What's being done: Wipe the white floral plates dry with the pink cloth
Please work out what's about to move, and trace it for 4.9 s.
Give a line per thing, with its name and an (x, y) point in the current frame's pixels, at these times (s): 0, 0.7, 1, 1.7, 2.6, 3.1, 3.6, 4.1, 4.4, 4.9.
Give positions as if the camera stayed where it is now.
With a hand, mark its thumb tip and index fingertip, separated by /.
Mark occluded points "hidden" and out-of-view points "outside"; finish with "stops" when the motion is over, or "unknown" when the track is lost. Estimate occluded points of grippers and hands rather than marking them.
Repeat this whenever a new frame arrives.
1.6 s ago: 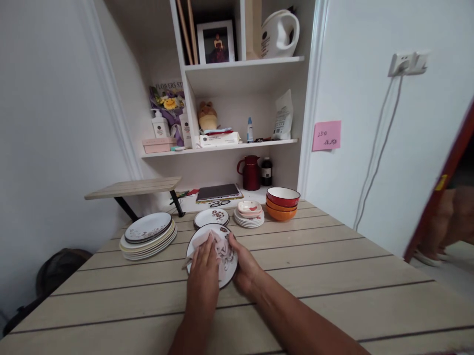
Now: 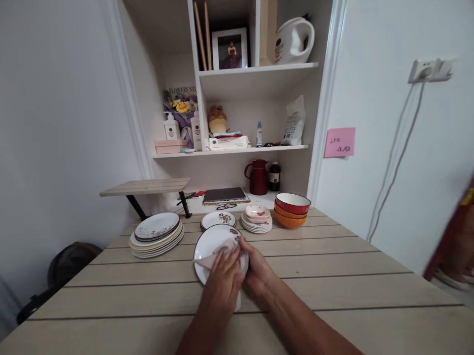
white floral plate with dark rim: (220, 256) (218, 266) (214, 273) (230, 247) (221, 264) (215, 270) (218, 256) (213, 269) (214, 267) (222, 257)
pink cloth: (227, 263) (204, 254) (205, 262) (221, 242) (222, 269) (210, 258) (231, 256) (211, 260) (222, 257) (212, 257)
left hand: (241, 276)/(247, 257) (217, 260)/(213, 241) (221, 264)/(222, 250) (180, 251)/(203, 257) (209, 260)/(211, 251) (217, 261)/(214, 247) (231, 269)/(243, 255) (212, 258)/(210, 240) (229, 264)/(235, 246) (216, 260)/(219, 245)
right hand: (239, 236)/(224, 244) (230, 244)/(217, 246) (227, 253)/(215, 255) (245, 239)/(234, 235) (232, 248)/(221, 253) (229, 250)/(216, 252) (239, 238)/(221, 244) (230, 241)/(214, 246) (233, 241)/(216, 249) (240, 236)/(222, 239)

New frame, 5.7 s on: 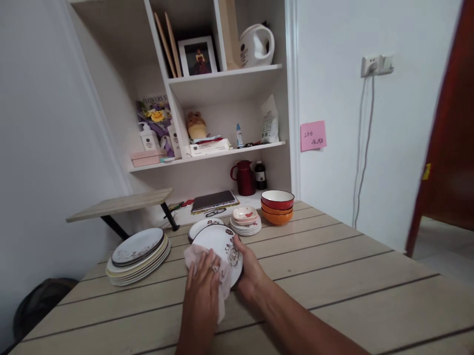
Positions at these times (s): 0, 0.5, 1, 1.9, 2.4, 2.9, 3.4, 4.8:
white floral plate with dark rim: (217, 257) (200, 287) (206, 277) (204, 280) (206, 287) (203, 296) (211, 283) (206, 290)
pink cloth: (209, 273) (213, 279) (194, 273) (211, 276) (200, 280) (204, 275) (199, 276) (209, 279)
left hand: (215, 277)/(221, 258) (219, 280)/(222, 255) (201, 273)/(203, 256) (217, 280)/(223, 258) (200, 276)/(200, 261) (213, 281)/(215, 259) (207, 279)/(206, 263) (218, 281)/(220, 260)
right hand: (233, 236)/(216, 242) (217, 252)/(200, 264) (222, 248)/(206, 255) (220, 248)/(206, 258) (217, 257)/(203, 264) (214, 257)/(202, 265) (220, 253)/(208, 259) (217, 255)/(207, 264)

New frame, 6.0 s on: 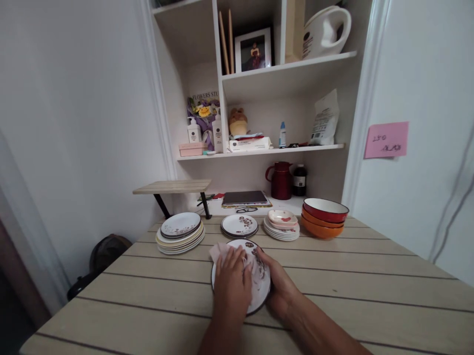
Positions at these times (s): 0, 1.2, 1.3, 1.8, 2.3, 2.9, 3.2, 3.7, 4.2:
white floral plate with dark rim: (241, 277) (241, 278) (241, 278) (239, 277) (241, 272) (237, 273) (235, 276) (252, 253) (237, 279)
pink cloth: (232, 263) (238, 262) (238, 262) (248, 272) (232, 255) (233, 259) (243, 251) (234, 252) (242, 256)
left hand: (247, 269)/(247, 253) (249, 270)/(247, 250) (249, 269)/(246, 250) (256, 280)/(260, 254) (244, 264)/(241, 252) (241, 262)/(236, 243) (252, 268)/(252, 243) (243, 263)/(245, 245) (246, 266)/(252, 247)
right hand: (254, 250)/(242, 253) (253, 250)/(242, 252) (252, 251)/(241, 252) (254, 250)/(242, 253) (256, 245)/(239, 249) (255, 246)/(239, 248) (253, 246)/(236, 248) (271, 233)/(253, 234) (253, 247)/(237, 253)

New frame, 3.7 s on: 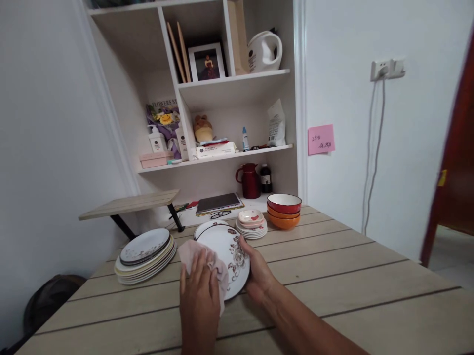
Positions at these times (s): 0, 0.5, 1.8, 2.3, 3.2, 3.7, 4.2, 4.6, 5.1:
white floral plate with dark rim: (221, 262) (209, 295) (214, 283) (231, 257) (205, 307) (211, 287) (211, 287) (206, 295) (211, 288)
pink cloth: (204, 265) (213, 268) (225, 309) (235, 272) (204, 291) (225, 298) (206, 287) (228, 298) (205, 288)
left hand: (213, 276)/(215, 255) (218, 278)/(222, 256) (207, 272)/(209, 255) (231, 295)/(233, 264) (196, 273)/(194, 268) (221, 279)/(222, 271) (199, 274)/(197, 271) (224, 282)/(226, 272) (197, 275)/(195, 271)
right hand: (238, 237)/(222, 242) (223, 255)/(208, 265) (225, 255)/(210, 265) (245, 243)/(233, 245) (218, 260)/(204, 274) (225, 253)/(213, 263) (225, 254)/(211, 262) (222, 257)/(209, 272) (225, 254)/(211, 263)

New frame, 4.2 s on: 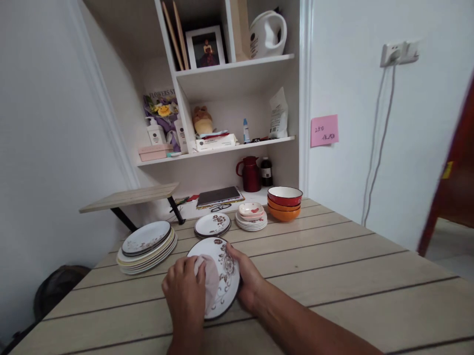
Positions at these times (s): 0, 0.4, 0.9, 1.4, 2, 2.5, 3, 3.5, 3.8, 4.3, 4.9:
white floral plate with dark rim: (211, 277) (205, 284) (210, 278) (204, 288) (215, 268) (219, 264) (232, 257) (231, 261) (230, 263) (236, 263) (245, 266)
pink cloth: (206, 277) (227, 287) (205, 278) (216, 275) (211, 259) (219, 259) (233, 256) (230, 259) (225, 263) (239, 235) (230, 247)
left hand: (199, 265)/(197, 262) (224, 272)/(225, 263) (197, 266)/(195, 262) (220, 272)/(218, 257) (185, 267)/(175, 250) (201, 263)/(208, 250) unknown
right hand: (224, 245)/(211, 253) (221, 248)/(208, 262) (225, 245)/(210, 255) (219, 249)/(206, 264) (231, 239)/(214, 243) (232, 238)/(219, 243) (240, 233)/(236, 232) (248, 232)/(256, 213) (230, 247)/(228, 230) (240, 246)/(237, 238) (230, 251)/(227, 249)

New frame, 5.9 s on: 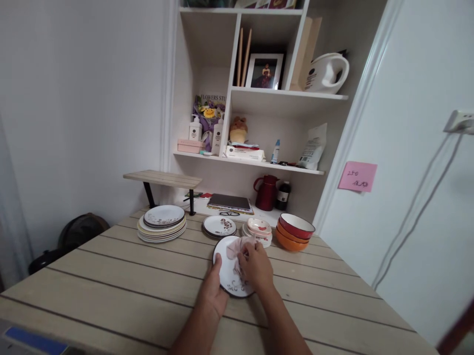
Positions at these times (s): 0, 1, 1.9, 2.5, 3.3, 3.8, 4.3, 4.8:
white floral plate with dark rim: (236, 266) (237, 270) (226, 264) (224, 264) (228, 265) (237, 273) (228, 267) (238, 275)
pink cloth: (241, 252) (247, 244) (257, 232) (221, 263) (240, 258) (226, 254) (234, 271) (233, 251)
left hand: (223, 254)/(231, 251) (225, 257)/(234, 257) (214, 259)/(222, 255) (214, 259)/(221, 254) (217, 256)/(226, 254) (224, 257)/(233, 255) (217, 256)/(229, 255) (227, 258)/(236, 257)
right hand: (242, 255)/(242, 254) (241, 250)/(246, 248) (251, 247)/(249, 245) (229, 275)/(222, 253) (247, 263)/(242, 257) (232, 262)/(224, 251) (242, 270)/(235, 269) (239, 258)/(233, 245)

